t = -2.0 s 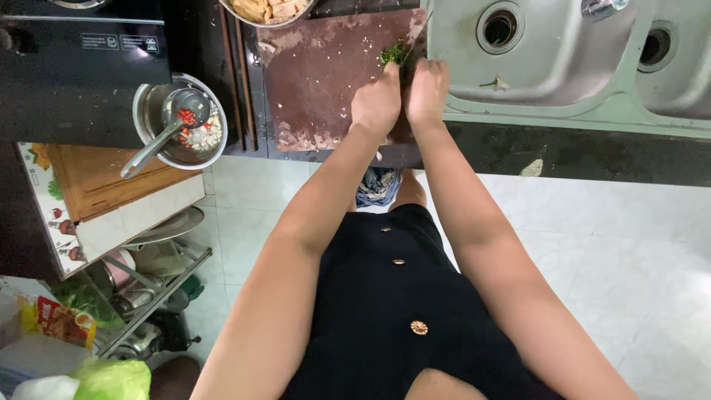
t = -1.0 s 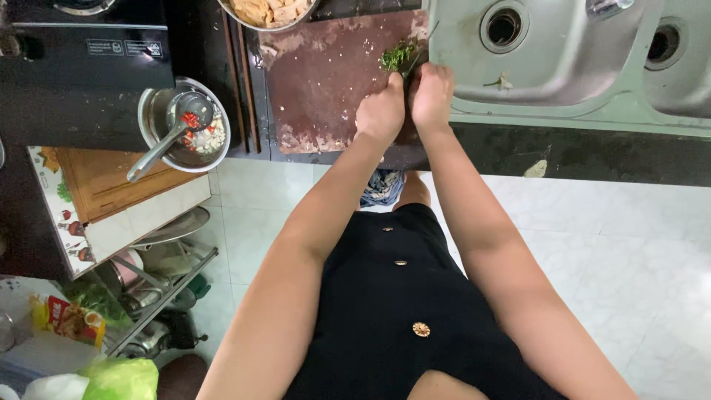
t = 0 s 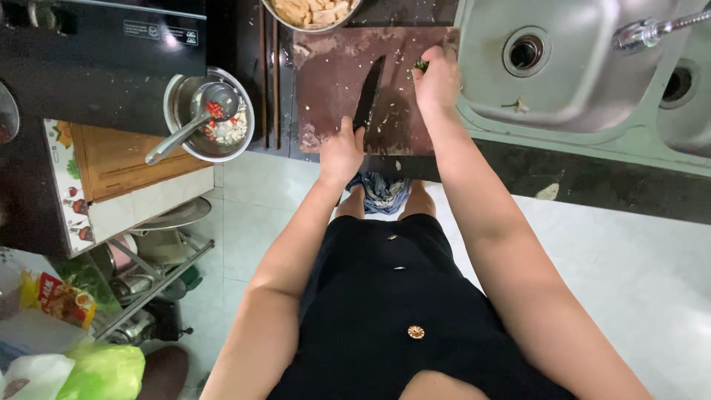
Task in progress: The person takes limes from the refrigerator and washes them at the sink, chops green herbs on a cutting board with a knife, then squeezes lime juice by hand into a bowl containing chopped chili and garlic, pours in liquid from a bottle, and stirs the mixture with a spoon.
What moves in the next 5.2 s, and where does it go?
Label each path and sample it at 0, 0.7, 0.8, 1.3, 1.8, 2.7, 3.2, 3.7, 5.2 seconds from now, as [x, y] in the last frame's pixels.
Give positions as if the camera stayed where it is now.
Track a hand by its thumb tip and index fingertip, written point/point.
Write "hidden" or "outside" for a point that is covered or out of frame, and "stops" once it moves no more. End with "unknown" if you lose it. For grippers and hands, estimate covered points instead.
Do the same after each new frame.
dark-bladed kitchen knife: [366, 103] [356, 111] [357, 112] [358, 111] [357, 111] [357, 108] [357, 110] [359, 108] [350, 97]
chopped green herbs: [421, 66] outside outside outside outside stops
left hand: [362, 129]/[349, 126] [344, 136]/[335, 135] [345, 136]/[334, 133] [341, 137]/[333, 134] [341, 136]/[332, 133] [340, 135]/[332, 135] [339, 135]/[331, 135] [340, 134]/[332, 133] [330, 112]/[311, 99]
right hand: [418, 73]/[427, 58] outside outside outside outside outside outside outside unknown

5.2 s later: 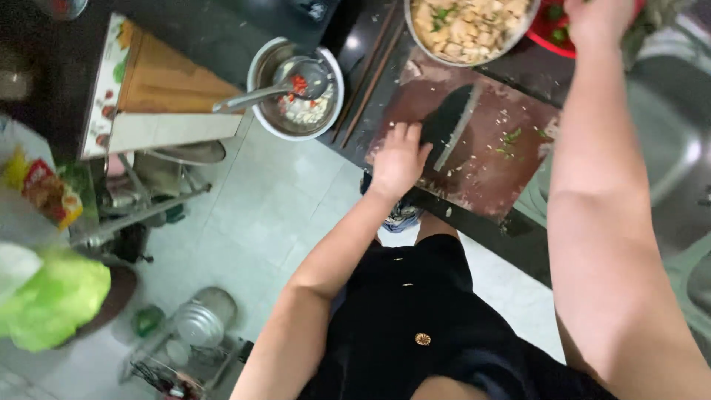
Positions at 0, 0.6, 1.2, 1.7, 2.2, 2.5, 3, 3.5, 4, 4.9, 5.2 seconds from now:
dark-bladed kitchen knife: [440, 133] [430, 146] stops
green lime: hidden [525, 155] [482, 165] [490, 147] [478, 147] stops
large metal spoon: [278, 89] [278, 85] [282, 110] [271, 112] [254, 104] [265, 116] [257, 106] [229, 74] [234, 94] [221, 59] [221, 59]
steel bowl of chili and garlic: [295, 89] [295, 89] [295, 89] [295, 89] [295, 89] [295, 89] [295, 89] [303, 90] [286, 85] [267, 71] [267, 71]
left hand: [424, 145]/[412, 126] [234, 77]/[240, 76] [246, 115]/[256, 109] [238, 114]/[247, 107] [230, 113]/[238, 104] [236, 116]/[244, 109] [241, 116]/[246, 106] [210, 82]/[218, 72] [188, 84]/[199, 74] unknown

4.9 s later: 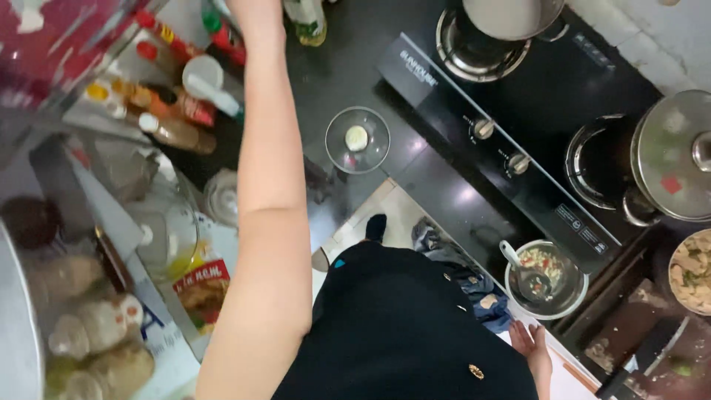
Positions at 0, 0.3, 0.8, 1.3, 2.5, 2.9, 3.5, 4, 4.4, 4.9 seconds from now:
white plastic bottle: hidden [253, 12] [253, 12] [253, 12] [253, 12] [249, 19] [387, 117] [569, 315] [602, 364] [610, 390]
red bottle cap: hidden hidden hidden hidden hidden outside [323, 38] [551, 251] [578, 309] [580, 329]

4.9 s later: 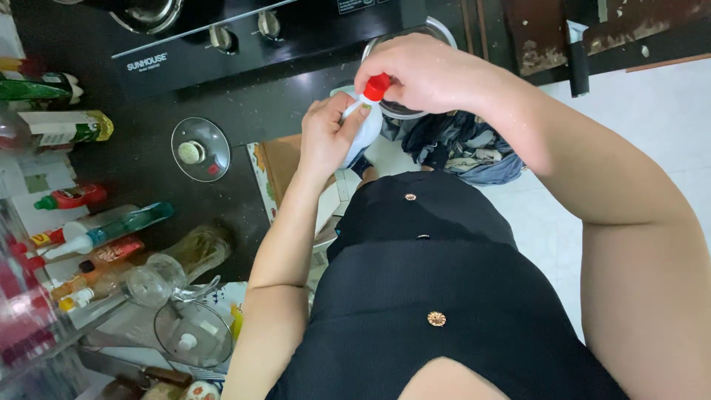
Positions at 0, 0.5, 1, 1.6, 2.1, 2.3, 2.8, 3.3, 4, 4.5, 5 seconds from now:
white plastic bottle: [360, 128] [388, 128] [400, 133] [404, 134] [398, 134] [397, 134] [394, 134] [397, 133] [402, 130] [421, 122] [369, 138]
red bottle cap: [378, 87] [400, 83] [405, 76] [415, 77] [456, 36] [472, 50] [483, 68] [486, 69] [476, 63] [421, 76] [392, 81]
left hand: [366, 109]/[355, 113] [389, 107]/[380, 110] [399, 108]/[389, 109] [403, 111]/[392, 109] [395, 113]/[383, 118] [395, 110]/[383, 115] [393, 108]/[379, 114] [395, 109]/[382, 114] [396, 108]/[383, 114] [407, 106]/[394, 109] [387, 108]/[376, 108]
right hand: [380, 97]/[365, 84] [391, 100]/[387, 84] [387, 94]/[403, 67] [396, 101]/[403, 69] [441, 59]/[440, 36] [458, 69]/[457, 49] [473, 83]/[471, 66] [474, 85]/[473, 67] [472, 78]/[466, 60] [425, 90]/[409, 66] [385, 88]/[386, 45]

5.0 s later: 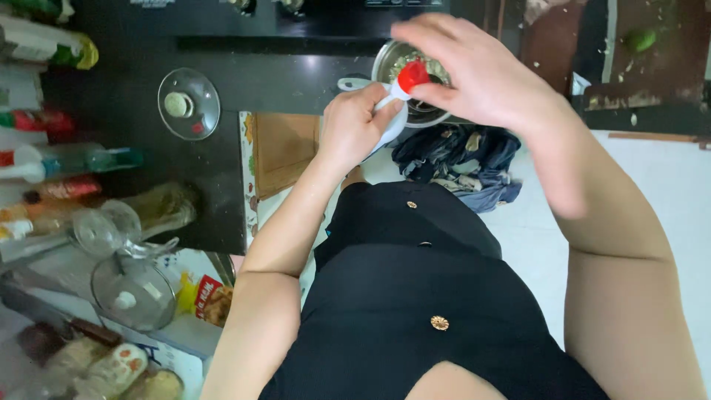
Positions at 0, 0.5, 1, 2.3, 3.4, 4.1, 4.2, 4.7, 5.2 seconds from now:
large metal spoon: [358, 83] [358, 83] [358, 83] [358, 83] [408, 49] [413, 83] [409, 65] [410, 112] [394, 58]
steel bowl of chili and garlic: [417, 81] [417, 81] [417, 81] [417, 81] [433, 74] [432, 82] [435, 82] [443, 87] [434, 83]
white plastic bottle: [384, 120] [323, 114] [206, 105] [61, 97] [49, 91] stops
red bottle cap: [413, 76] [295, 77] [124, 67] outside hidden hidden hidden outside outside
left hand: [399, 104]/[388, 101] [327, 97]/[318, 97] [198, 84]/[197, 87] [28, 92]/[30, 92] [376, 65]/[384, 54] [363, 88]/[372, 84] [365, 81]/[373, 72] [358, 106]/[367, 104] [350, 94]/[354, 80]
right hand: [405, 80]/[416, 38] [322, 86]/[313, 66] [189, 69]/[191, 44] [416, 113]/[429, 101] [465, 105]/[465, 108] [462, 108]/[465, 108] [465, 109]/[468, 109] [475, 117]/[478, 117] [470, 115]/[473, 114]

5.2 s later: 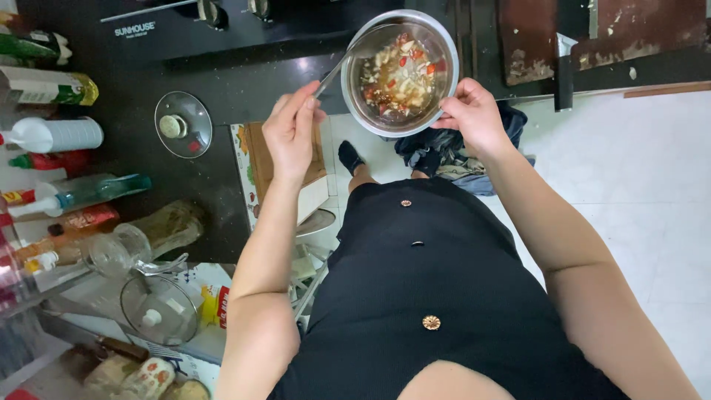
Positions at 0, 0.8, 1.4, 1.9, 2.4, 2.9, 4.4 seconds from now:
large metal spoon: [347, 56] [322, 79] [357, 114] [308, 84] [330, 90] [178, 91] outside
steel bowl of chili and garlic: [400, 73] [376, 82] [369, 85] [371, 77] [357, 75] [286, 46] outside
left hand: [308, 99]/[311, 84] [278, 114]/[285, 102] [297, 132]/[308, 126] [279, 129]/[279, 114] [281, 128]/[290, 116] [167, 134]/[164, 121] outside
right hand: [442, 100]/[445, 99] [420, 107]/[424, 105] [414, 108]/[418, 106] [416, 100]/[421, 100] [404, 97]/[407, 96] [334, 65]/[338, 62] outside

